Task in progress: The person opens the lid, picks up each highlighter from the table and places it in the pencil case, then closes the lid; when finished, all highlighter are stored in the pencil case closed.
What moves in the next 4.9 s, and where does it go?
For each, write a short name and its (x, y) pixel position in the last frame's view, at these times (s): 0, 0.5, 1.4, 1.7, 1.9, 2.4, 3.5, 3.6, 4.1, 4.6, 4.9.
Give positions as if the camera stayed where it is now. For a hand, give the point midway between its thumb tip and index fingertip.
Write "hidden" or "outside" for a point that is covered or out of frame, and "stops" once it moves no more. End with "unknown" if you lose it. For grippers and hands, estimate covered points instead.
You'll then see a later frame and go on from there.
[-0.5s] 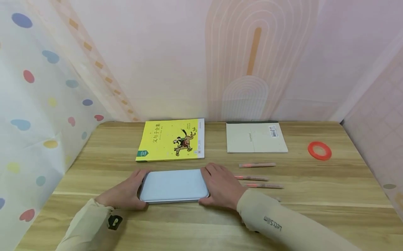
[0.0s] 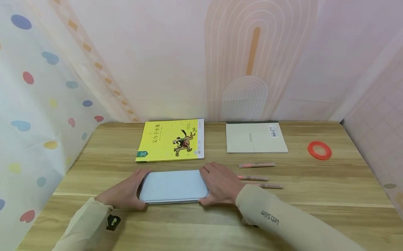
light blue pencil case: (174, 186) (173, 187) (175, 187) (175, 183) (175, 181) stops
pink-tipped highlighter: (258, 165) (258, 165) (258, 165) (258, 165) (258, 165) (258, 165) (258, 165) (258, 165) (259, 169) (254, 166) (235, 169)
right hand: (191, 185) (190, 185) (192, 173) (194, 160) (196, 154) (199, 152) (261, 161) (261, 162) (260, 165) (255, 164) (239, 165)

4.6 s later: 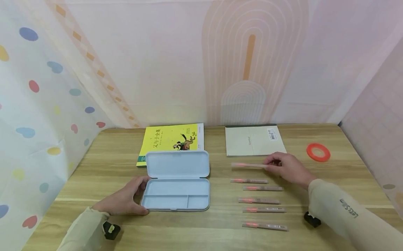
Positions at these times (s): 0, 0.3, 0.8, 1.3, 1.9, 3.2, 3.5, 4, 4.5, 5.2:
pink-tipped highlighter: (250, 165) (232, 168) (201, 178) (186, 187) (186, 185) stops
pink-tipped highlighter: (249, 181) (249, 181) (249, 181) (249, 181) (249, 181) (249, 181) (249, 181) (252, 182) (247, 178) (203, 181)
right hand: (254, 166) (238, 167) (207, 176) (191, 185) (190, 182) (242, 171) (249, 175) (251, 180) (248, 178) (206, 181)

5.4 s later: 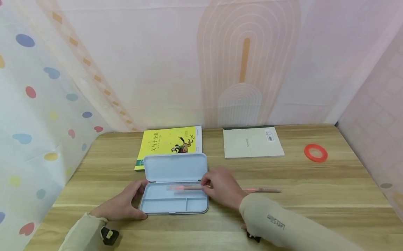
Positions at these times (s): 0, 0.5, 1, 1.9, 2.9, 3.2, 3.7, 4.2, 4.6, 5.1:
pink-tipped highlighter: (262, 190) (262, 190) (262, 190) (262, 190) (262, 190) (261, 191) (256, 187) (213, 187) (192, 188) (186, 190)
right hand: (193, 186) (187, 187) (188, 187) (225, 174) (262, 186) (263, 190) (257, 187) (220, 185) (198, 187) (188, 188)

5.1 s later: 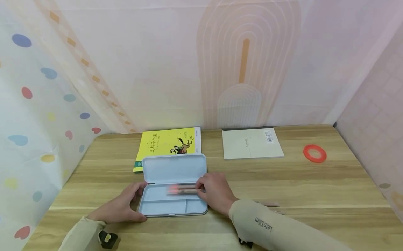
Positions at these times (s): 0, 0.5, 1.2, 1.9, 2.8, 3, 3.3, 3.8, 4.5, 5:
pink-tipped highlighter: (269, 204) (269, 204) (269, 204) (269, 204) (269, 204) (269, 204) (258, 205) (258, 203) (209, 188) (186, 189)
right hand: (188, 189) (185, 187) (192, 184) (219, 176) (266, 197) (263, 199) (261, 201) (260, 201) (218, 186) (193, 185)

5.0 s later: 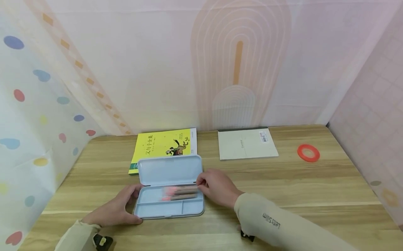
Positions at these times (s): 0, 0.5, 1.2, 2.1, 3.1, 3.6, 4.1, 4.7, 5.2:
pink-tipped highlighter: (254, 212) (254, 212) (254, 212) (254, 212) (254, 212) (257, 213) (257, 217) (232, 209) (197, 202)
right hand: (189, 186) (182, 185) (181, 186) (196, 180) (253, 192) (260, 205) (259, 214) (236, 206) (202, 199)

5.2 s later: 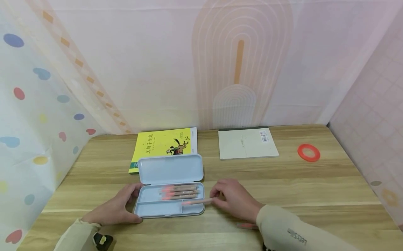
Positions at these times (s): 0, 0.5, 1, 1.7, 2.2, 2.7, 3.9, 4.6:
pink-tipped highlighter: (198, 202) (174, 200) (165, 204) (161, 204) (162, 211) stops
pink-tipped highlighter: (248, 226) (248, 226) (248, 226) (248, 226) (248, 226) (248, 226) (260, 231) (256, 220)
right hand: (202, 198) (180, 198) (170, 200) (166, 200) (177, 192) (210, 183) (263, 225) (260, 220)

